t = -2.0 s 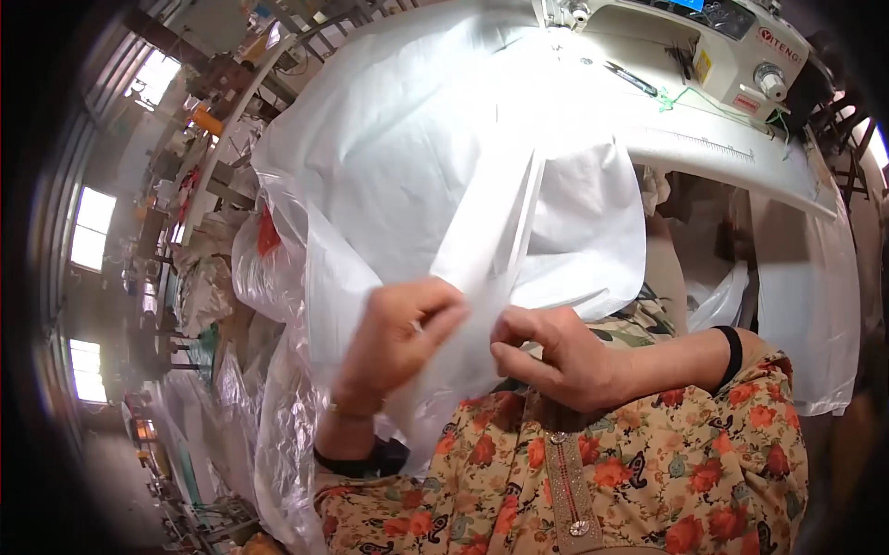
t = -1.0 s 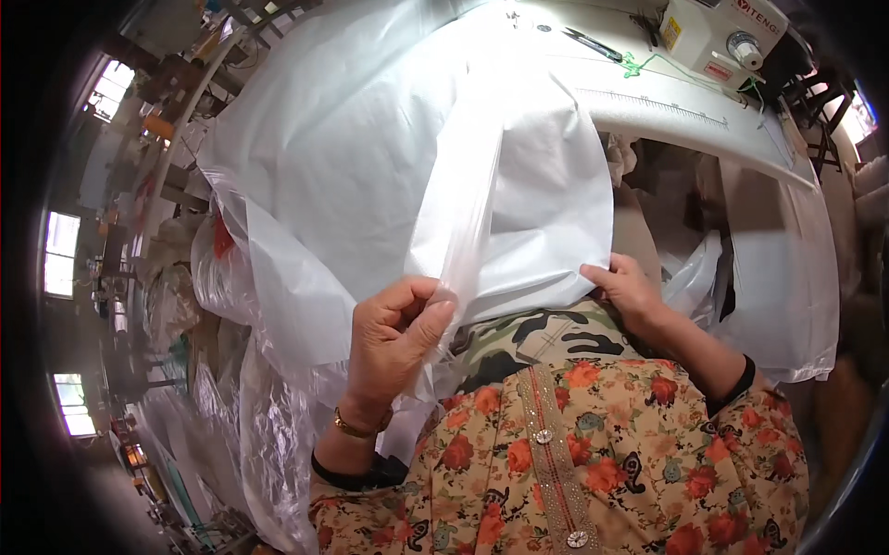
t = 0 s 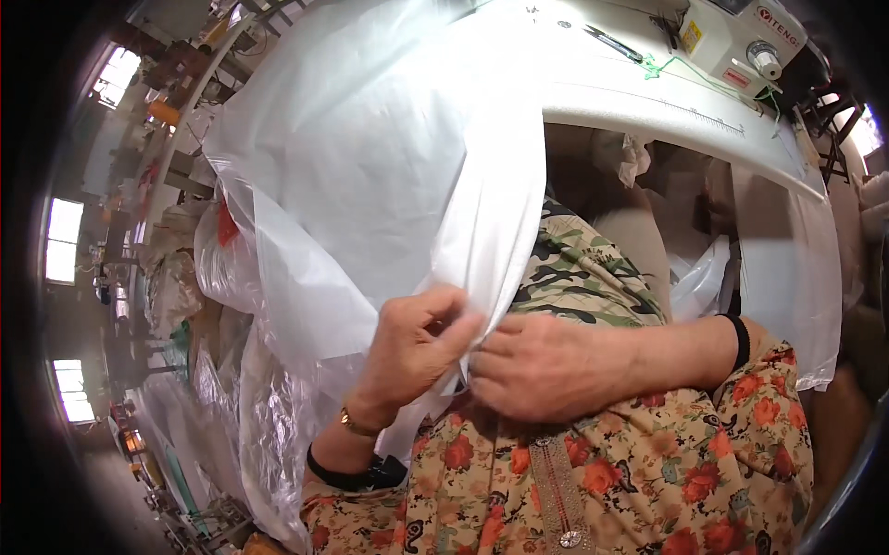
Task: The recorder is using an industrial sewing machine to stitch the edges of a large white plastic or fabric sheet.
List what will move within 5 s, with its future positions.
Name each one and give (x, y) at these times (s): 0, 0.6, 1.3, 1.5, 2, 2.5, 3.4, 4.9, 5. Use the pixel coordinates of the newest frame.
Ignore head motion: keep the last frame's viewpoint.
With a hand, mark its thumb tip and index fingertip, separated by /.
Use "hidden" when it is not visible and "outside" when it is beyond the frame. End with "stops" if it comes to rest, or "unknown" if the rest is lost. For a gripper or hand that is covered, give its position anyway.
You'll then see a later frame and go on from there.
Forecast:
large white plastic sheet: (389, 180) (351, 145) (384, 161) (391, 161) (400, 136) (390, 109) (386, 96) (388, 81) (387, 81)
left hand: (473, 322)/(465, 322) (446, 315)/(447, 312) (518, 332)/(511, 330) (551, 331)/(548, 327) (575, 332)/(567, 325) (561, 282)/(551, 281) (572, 231)/(561, 228) (543, 101)/(535, 105) (540, 92)/(531, 97)
right hand: (501, 376)/(505, 365) (372, 288)/(350, 274) (534, 35)/(547, 38) (535, 30)/(541, 29) (547, 79)/(551, 73) (537, 71)/(539, 67) (545, 98)/(552, 90) (531, 54)/(533, 56) (530, 49)/(532, 50)

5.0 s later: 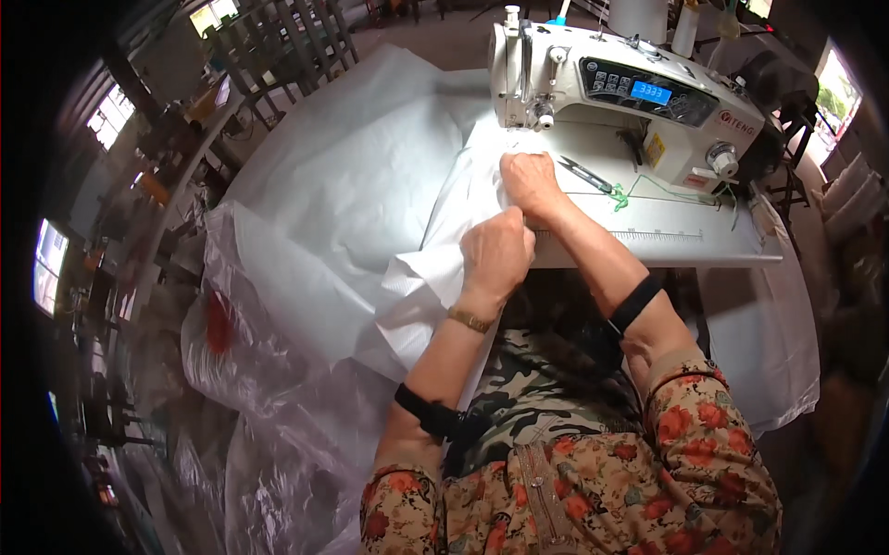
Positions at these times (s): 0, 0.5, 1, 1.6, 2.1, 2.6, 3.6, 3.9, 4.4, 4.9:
large white plastic sheet: (382, 215) (372, 233) (393, 232) (432, 233) (425, 243) (415, 244) (407, 241) (408, 243) (411, 238) (391, 215)
left hand: (523, 231)/(515, 236) (441, 274)/(441, 253) (441, 269)/(438, 262) (477, 278)/(467, 279) (513, 310)/(491, 323) (519, 309)/(510, 320) (517, 310)/(504, 325) (529, 320)/(521, 322) (516, 326)/(513, 330) (483, 291)/(473, 294)
right hand: (510, 178)/(512, 178) (507, 309)/(508, 306) (502, 352)/(493, 375) (575, 318)/(583, 307) (547, 348)/(540, 352) (523, 372)/(538, 368) (554, 326)/(563, 336) (536, 355)/(549, 355) (518, 383)/(530, 377) (446, 309)/(449, 298)

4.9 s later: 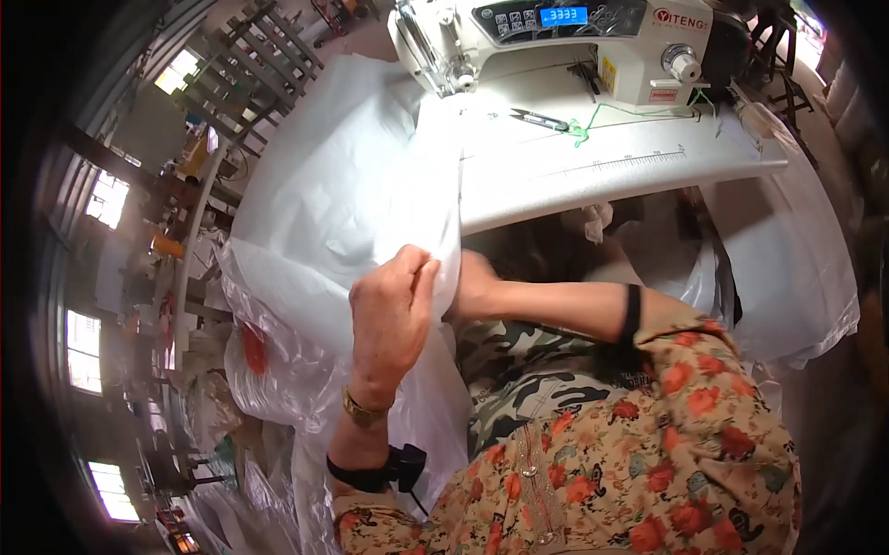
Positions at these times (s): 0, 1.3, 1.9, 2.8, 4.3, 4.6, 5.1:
large white plastic sheet: (354, 208) (362, 216) (369, 219) (365, 211) (357, 198) (348, 204) (356, 207)
left hand: (440, 258)/(433, 264) (524, 284)/(528, 309) (541, 278)/(539, 299) (537, 278)/(530, 291) (507, 220)/(503, 232) (460, 203)/(465, 169) (422, 225)/(424, 215)
right hand: (438, 283)/(441, 271) (474, 122)/(494, 118) (483, 125)/(485, 119) (491, 148)/(494, 146) (492, 149)/(493, 142) (487, 148)/(489, 146) (502, 159)/(510, 159)

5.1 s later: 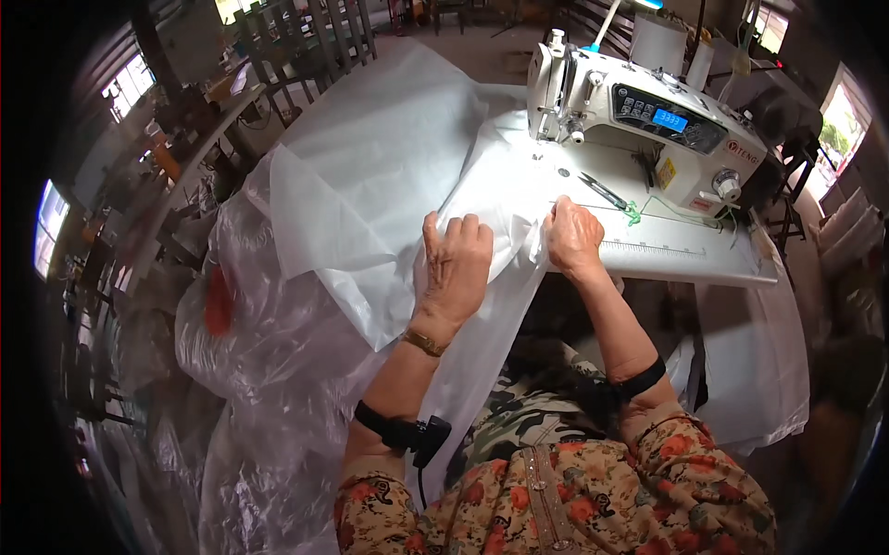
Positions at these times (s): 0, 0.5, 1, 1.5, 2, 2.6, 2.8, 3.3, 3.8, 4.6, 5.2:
large white plastic sheet: (410, 208) (405, 202) (404, 186) (412, 183) (414, 181) (416, 176) (415, 177) (416, 179) (418, 182) (419, 190) (425, 184)
left hand: (476, 249)/(479, 241) (512, 237)/(523, 226) (503, 192)/(507, 191) (522, 208)/(525, 205) (533, 208)/(521, 211) (530, 214)/(522, 220) (531, 220)/(525, 229) (550, 252)/(532, 246) (534, 235)/(525, 228) (547, 239)/(539, 235) (544, 235)/(542, 238)
right hand: (555, 216)/(560, 218) (553, 229)/(553, 224) (543, 202)/(540, 203) (537, 189)/(540, 188) (549, 196)/(545, 188) (562, 204)/(553, 196) (551, 206)/(542, 200) (546, 211)/(537, 207) (548, 210)/(543, 206) (536, 209)/(537, 200) (542, 207)/(546, 196)

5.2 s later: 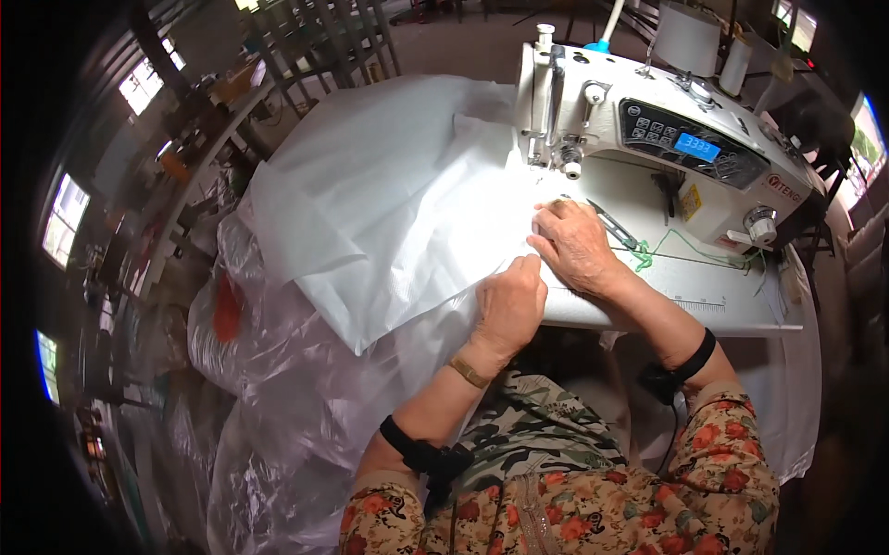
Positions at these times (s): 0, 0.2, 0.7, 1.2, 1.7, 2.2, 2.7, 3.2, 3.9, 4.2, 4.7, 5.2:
large white plastic sheet: (403, 215) (398, 214) (399, 204) (390, 199) (412, 216) (402, 227) (387, 307) (342, 314) (362, 311) (398, 331) (386, 324) (401, 344)
left hand: (536, 277)/(533, 280) (534, 259)/(536, 254) (523, 229)/(508, 200) (515, 218)/(502, 200) (385, 143)/(387, 128) (344, 197)/(345, 197) (428, 409)/(434, 408) (281, 330)/(278, 326) (427, 381)/(423, 359) (341, 343)/(344, 326) (508, 413)/(509, 401) (306, 345)/(306, 341)
right hand: (538, 240)/(544, 226) (540, 234)/(543, 216) (540, 228)/(540, 219) (538, 227)/(533, 213) (550, 235)/(545, 214) (543, 229)/(528, 211) (561, 199)/(560, 194) (504, 344)/(510, 335) (461, 448)/(453, 439) (541, 511)/(518, 503) (523, 437)/(513, 441) (525, 447)/(514, 449)

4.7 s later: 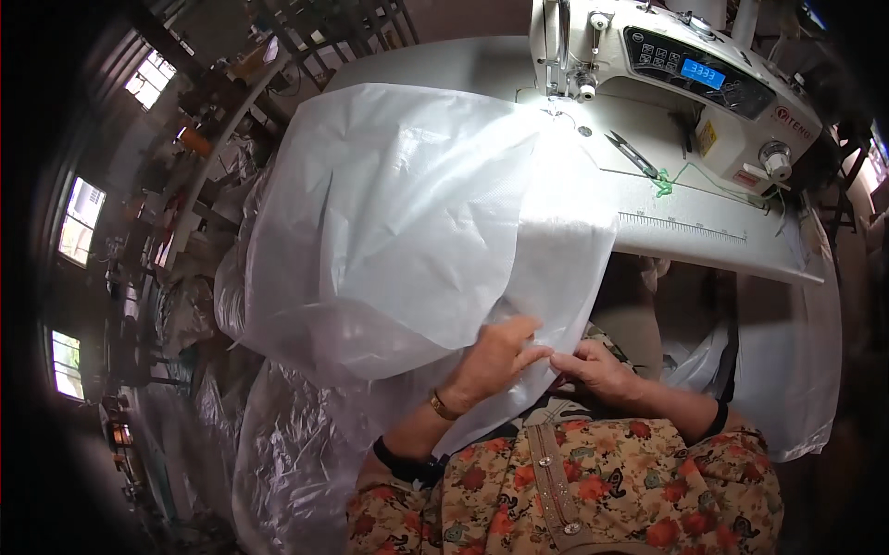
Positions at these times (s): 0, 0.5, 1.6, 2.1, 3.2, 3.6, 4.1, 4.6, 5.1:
large white plastic sheet: (417, 250) (432, 262) (386, 251) (419, 254) (417, 222) (430, 253) (430, 257) (426, 265) (404, 264)
left hand: (538, 338)/(538, 326) (338, 262)/(337, 260) (327, 357)/(318, 343) (495, 308)/(503, 279) (472, 245)/(465, 254) (515, 297)/(520, 302) (520, 306)/(514, 314) (537, 306)/(533, 319) (542, 310)/(539, 317)
right hand: (552, 365)/(541, 371) (554, 376)/(543, 381) (568, 367)/(557, 370) (589, 348)/(596, 349) (481, 361)/(475, 373) (503, 390)/(520, 388) (509, 417)/(513, 403) (593, 329)/(599, 323) (542, 372)/(552, 367)

